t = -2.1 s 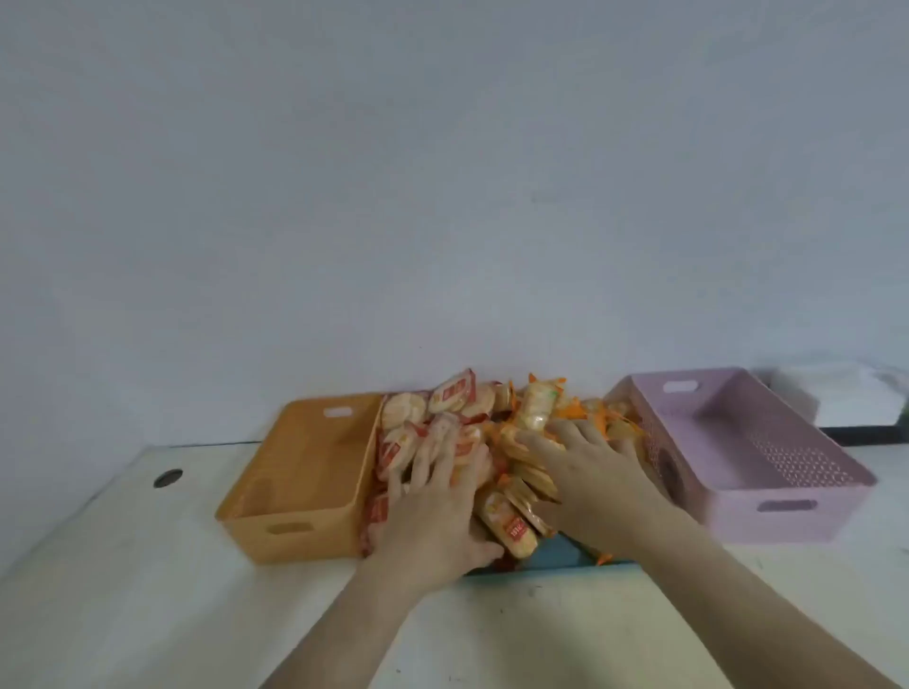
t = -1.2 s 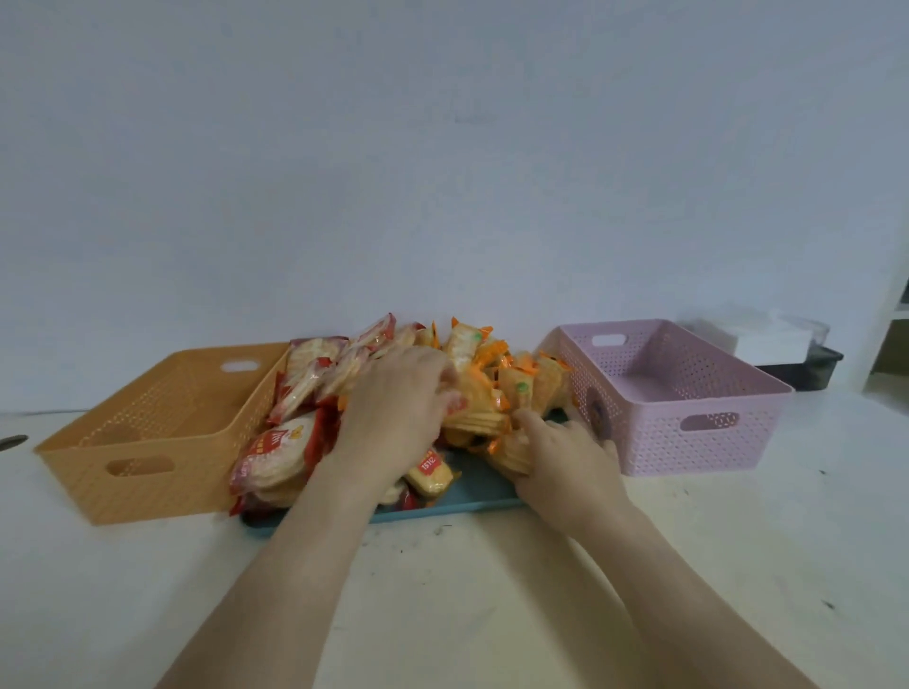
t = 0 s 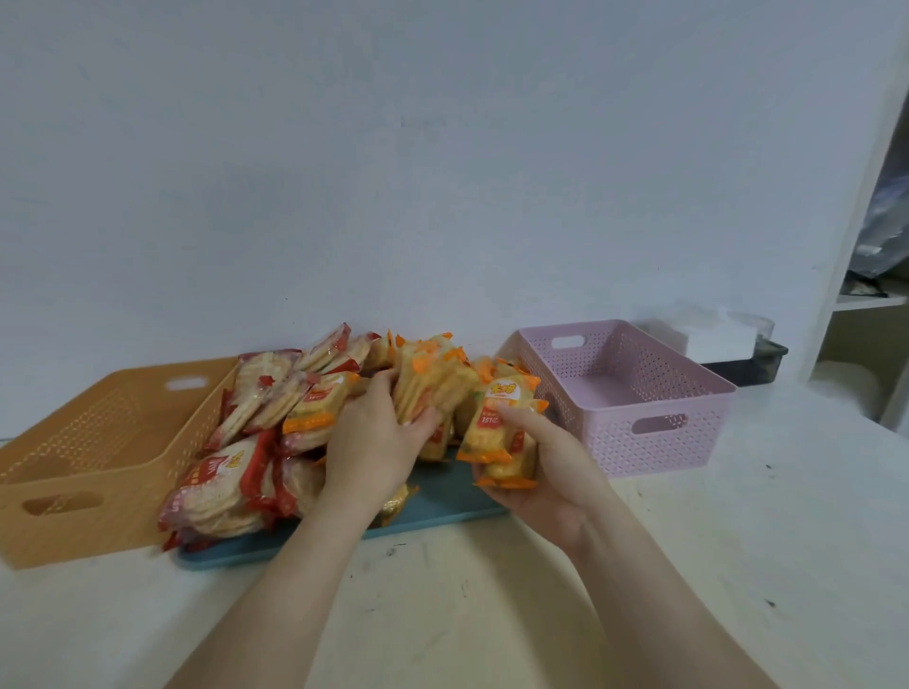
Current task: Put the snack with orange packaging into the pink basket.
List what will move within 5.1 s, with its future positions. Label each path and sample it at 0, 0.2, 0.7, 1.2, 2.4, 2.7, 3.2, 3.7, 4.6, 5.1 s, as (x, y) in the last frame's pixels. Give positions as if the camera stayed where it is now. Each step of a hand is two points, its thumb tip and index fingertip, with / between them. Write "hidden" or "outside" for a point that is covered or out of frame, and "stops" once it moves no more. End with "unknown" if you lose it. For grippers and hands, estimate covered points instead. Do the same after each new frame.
pink perforated basket: (621, 398) (621, 398) (621, 398) (621, 398) (621, 398) (621, 398) (621, 398) (621, 398) (616, 402) (615, 371)
bunch of orange snack packets: (501, 430) (514, 413) (679, 305) (662, 377) hidden hidden hidden hidden hidden hidden
bunch of orange snack packets: (430, 381) (445, 360) (632, 317) (619, 381) hidden hidden hidden hidden hidden hidden
bunch of orange snack packets: hidden hidden (434, 407) (487, 408) (491, 325) (598, 333) (630, 368) stops
left hand: (435, 401)/(409, 376) (458, 378)/(448, 376) (638, 244)/(571, 282) (468, 399)/(483, 370) (465, 337)/(477, 286) (590, 327)/(603, 291) (451, 409)/(469, 381) (449, 439)/(454, 407) (578, 376)/(562, 396) (516, 384)/(537, 389)
right hand: (487, 411)/(479, 402) (497, 386)/(496, 375) (664, 274)/(714, 261) (503, 422)/(491, 404) (495, 354)/(485, 288) (609, 340)/(615, 271) (473, 425)/(464, 386) (489, 416)/(475, 407) (688, 373)/(691, 373) (719, 361)/(699, 337)

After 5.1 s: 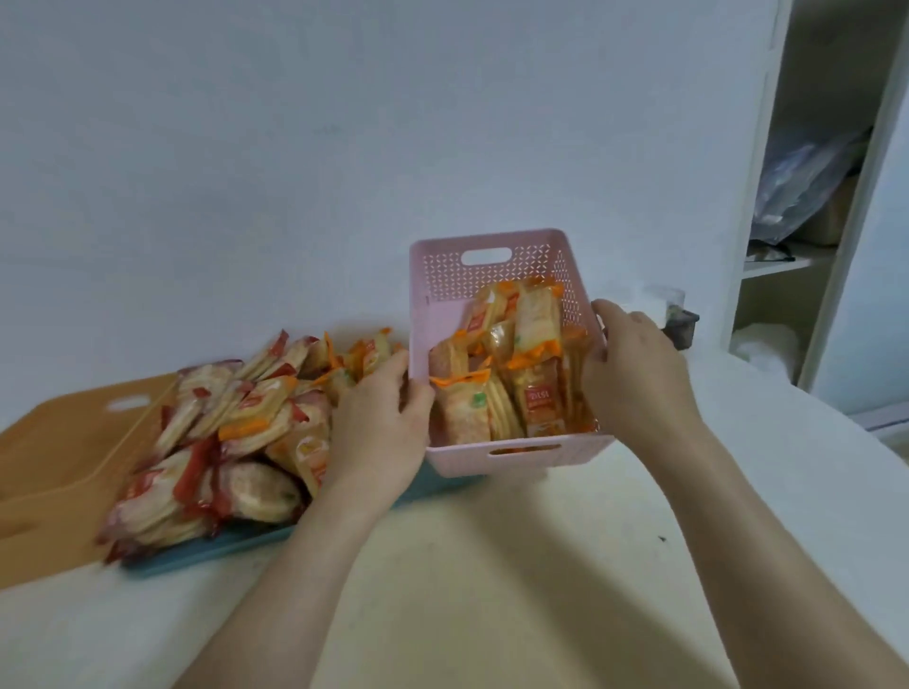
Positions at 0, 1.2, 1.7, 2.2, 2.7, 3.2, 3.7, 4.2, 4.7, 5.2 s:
pink perforated basket: (508, 352) (414, 476) stops
orange snack packet: hidden (427, 410) (424, 398) (438, 470) (444, 469) (440, 470) (440, 466) hidden hidden hidden
orange snack packet: hidden hidden hidden hidden hidden hidden hidden (435, 472) (422, 483) (415, 478)
left hand: (420, 373)/(441, 375) (384, 485)/(383, 483) (381, 464)/(390, 438) (398, 501)/(406, 446) (402, 510)/(401, 493) (398, 498)/(389, 482) (378, 469)/(390, 468) (453, 497)/(429, 476) (438, 502)/(400, 490) (424, 487)/(405, 470)
right hand: (598, 334)/(585, 314) (442, 447)/(405, 389) (432, 411)/(418, 356) (458, 481)/(415, 444) (461, 473)/(417, 460) (431, 474)/(417, 446) (451, 466)/(427, 457) (451, 480)/(429, 411) (493, 408)/(436, 388) (458, 466)/(422, 439)

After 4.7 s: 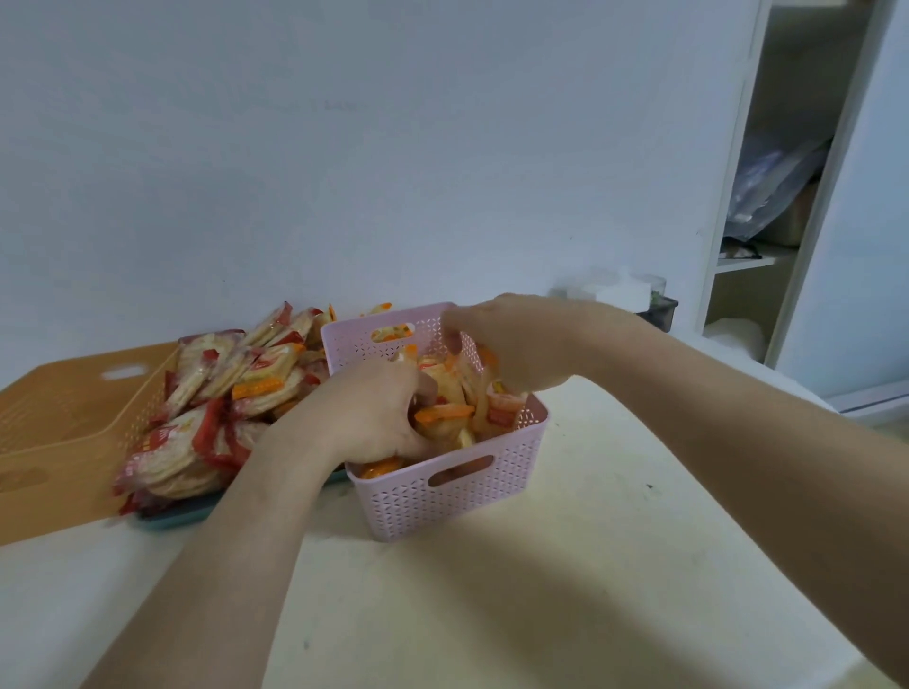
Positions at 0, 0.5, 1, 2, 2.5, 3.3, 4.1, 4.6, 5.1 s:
orange snack packet: (443, 426) (434, 425) (448, 443) (454, 446) stops
orange snack packet: hidden hidden hidden (395, 446) (399, 467) stops
orange snack packet: hidden hidden hidden hidden (449, 401) (447, 392) (448, 430) (450, 422) (450, 422)
orange snack packet: hidden hidden hidden hidden hidden (396, 428) (383, 447) stops
left hand: (456, 445)/(422, 433) (442, 433)/(424, 419) (451, 458)/(457, 435) (390, 415)/(388, 444) (418, 387)/(432, 392) (408, 417)/(421, 406) (414, 416)/(375, 448) (370, 376)/(387, 367) (378, 397)/(376, 373)
right hand: (508, 359)/(454, 343) (475, 413)/(441, 389) (503, 434)/(435, 389) (462, 423)/(428, 423) (453, 390)/(430, 371) (440, 390)/(433, 378) (429, 420)/(455, 434) (442, 365)/(427, 344) (464, 370)/(431, 352)

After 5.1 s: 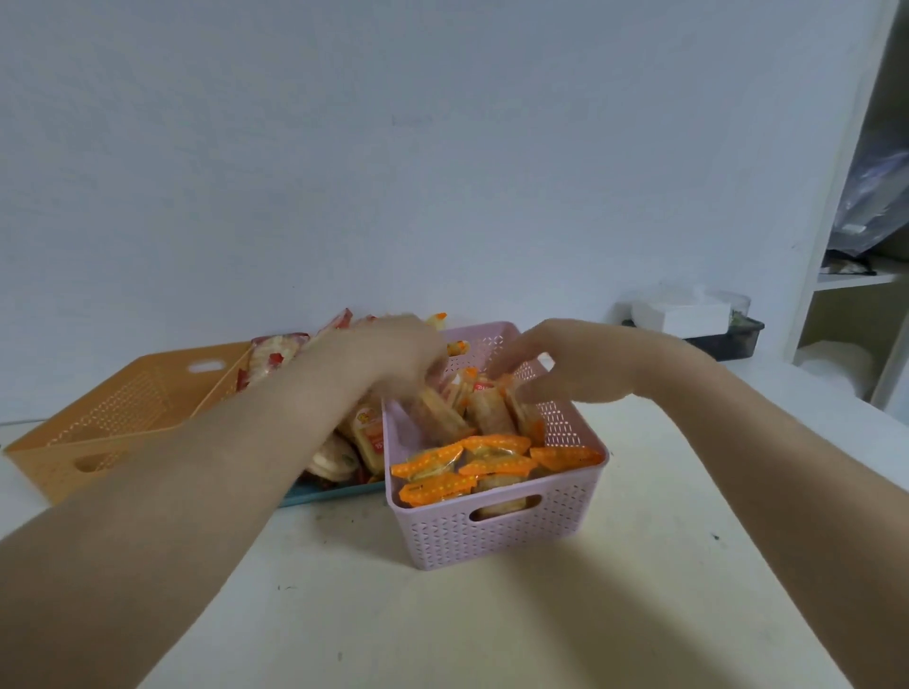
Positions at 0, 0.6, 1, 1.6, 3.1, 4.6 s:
orange snack packet: (520, 409) (536, 395) (534, 424) (556, 445) stops
left hand: (425, 412)/(425, 387) (518, 427)/(510, 428) (497, 425)/(464, 455) (476, 377)/(480, 383) (457, 427)/(466, 430) (438, 412)/(439, 406)
right hand: (512, 394)/(480, 372) (512, 401)/(512, 401) (528, 428)/(547, 448) (508, 379)/(491, 356) (521, 418)/(532, 402) (447, 410)/(460, 413)

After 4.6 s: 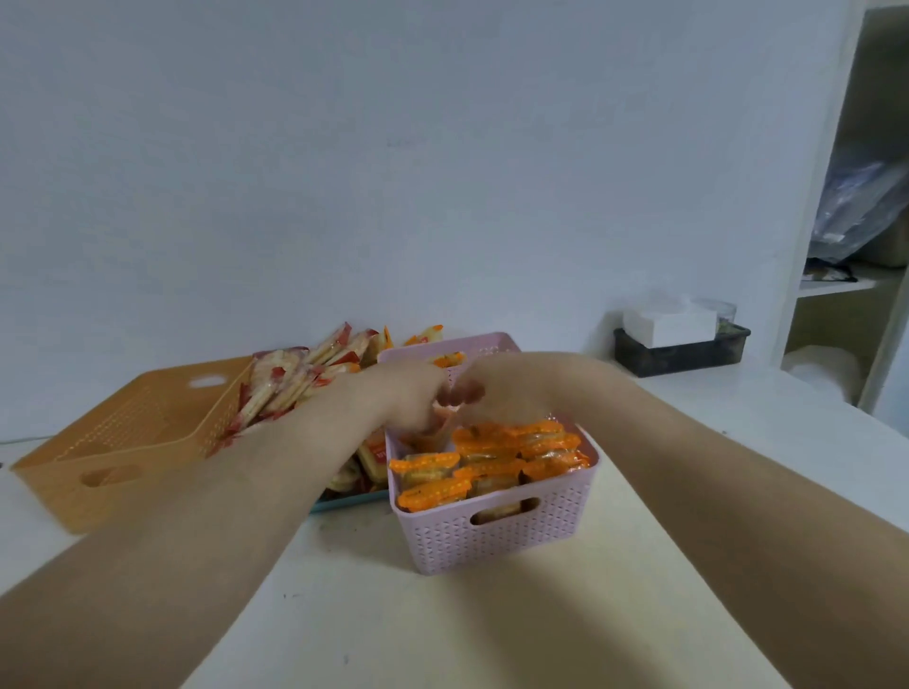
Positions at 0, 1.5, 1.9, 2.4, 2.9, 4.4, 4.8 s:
orange snack packet: hidden (489, 403) (492, 407) (490, 415) (451, 380) (485, 422) (473, 422)
orange snack packet: hidden hidden hidden (379, 451) (347, 366) (433, 432) (431, 427)
left hand: (437, 420)/(437, 415) (458, 444)/(456, 455) (445, 405)/(463, 412) (373, 477)/(370, 428) (348, 378)/(345, 305) (454, 419)/(451, 430) (437, 411)/(454, 418)
right hand: (446, 417)/(457, 420) (468, 451)/(476, 461) (489, 371)/(468, 361) (490, 409)/(487, 403) (448, 373)/(455, 367) (464, 418)/(460, 409) (487, 395)/(468, 397)

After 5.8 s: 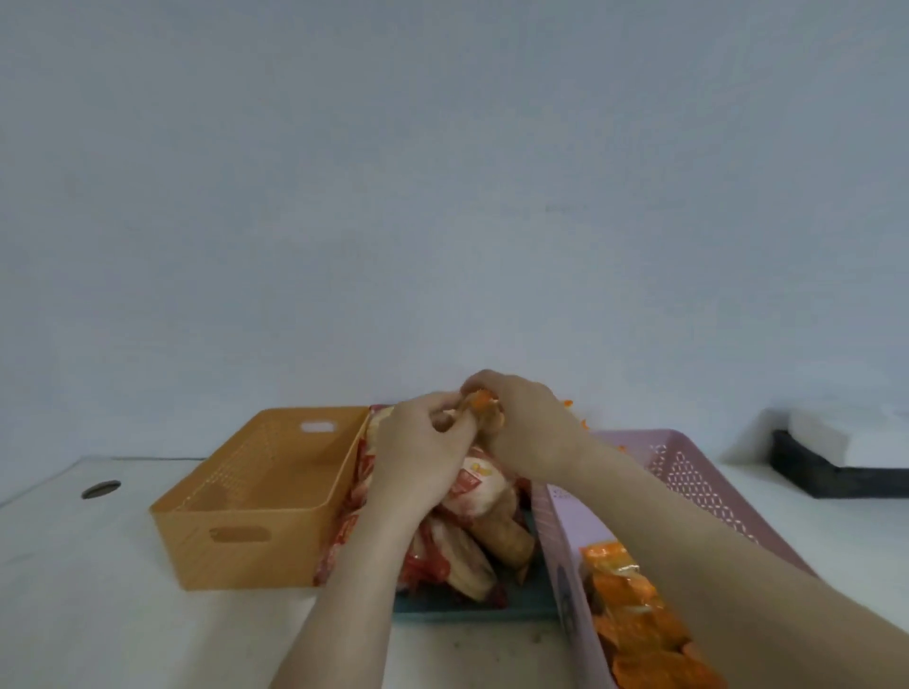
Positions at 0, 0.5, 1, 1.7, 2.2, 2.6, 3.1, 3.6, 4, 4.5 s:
orange snack packet: (608, 558) (608, 558) (613, 551) (620, 540) (608, 559) stops
orange snack packet: (481, 413) (696, 464) (743, 539) (716, 547) hidden hidden hidden (745, 562) stops
orange snack packet: hidden hidden hidden hidden hidden hidden hidden (519, 444) (546, 421) (506, 414)
pair of orange snack packets: hidden hidden hidden hidden hidden hidden (558, 414) (555, 423) (570, 420) (576, 376)
left hand: (475, 401)/(484, 404) (651, 495)/(657, 468) (649, 517)/(636, 551) (669, 533)/(660, 552) (648, 477)/(650, 471) (440, 469)/(460, 469) (432, 456)/(423, 447) (502, 431)/(499, 439) (515, 425)/(531, 415) (503, 398)/(501, 389)
right hand: (479, 420)/(459, 388) (678, 444)/(647, 417) (708, 548)/(701, 550) (715, 530)/(695, 553) (733, 520)/(703, 541) (599, 458)/(558, 427) (474, 442)/(449, 407) (539, 414)/(558, 421) (551, 438)/(563, 427) (574, 382)/(570, 355)

